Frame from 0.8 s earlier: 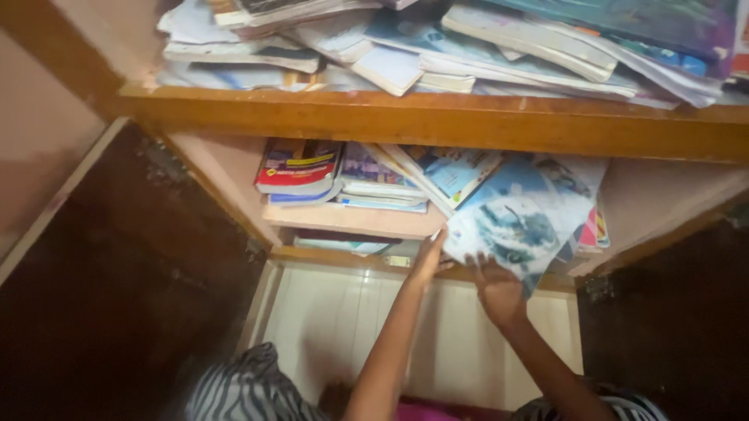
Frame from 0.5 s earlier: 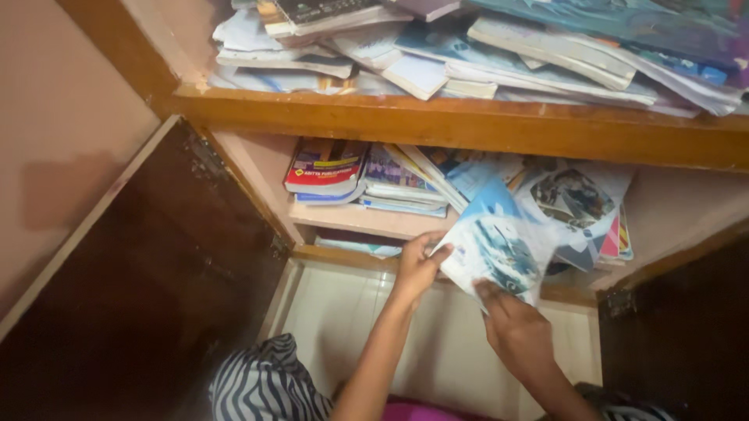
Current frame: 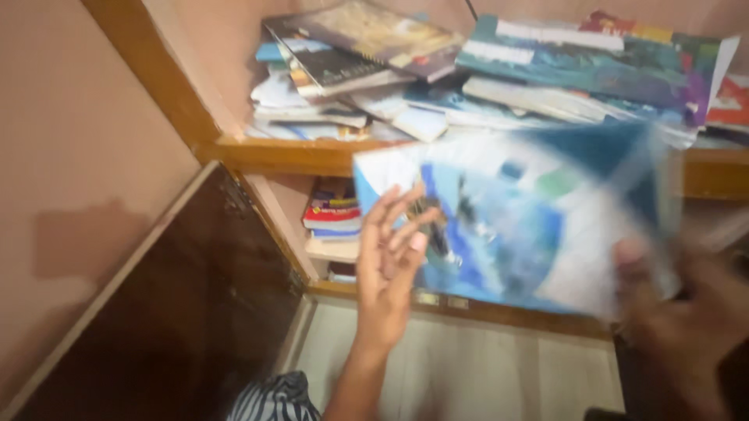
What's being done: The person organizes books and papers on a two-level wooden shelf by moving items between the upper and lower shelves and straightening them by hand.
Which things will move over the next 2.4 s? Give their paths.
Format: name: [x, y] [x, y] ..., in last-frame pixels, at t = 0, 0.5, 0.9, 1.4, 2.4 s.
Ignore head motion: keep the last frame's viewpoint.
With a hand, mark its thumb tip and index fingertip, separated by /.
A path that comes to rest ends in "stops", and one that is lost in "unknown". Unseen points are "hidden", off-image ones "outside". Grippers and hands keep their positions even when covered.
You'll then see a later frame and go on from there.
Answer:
light blue and white notebook: [515, 220] outside [569, 53] stops
dark blue book with yellow lettering: [471, 204] [471, 204] [471, 204] [483, 210] [458, 239]
left hand: [422, 237]/[402, 186] [436, 122]/[417, 92] [449, 130]/[431, 107] [438, 156]/[433, 131] [463, 253]/[454, 249]
right hand: [559, 241]/[560, 228] [478, 52]/outside [475, 200]/[489, 169] [457, 234]/[473, 211] [529, 295]/[513, 271]

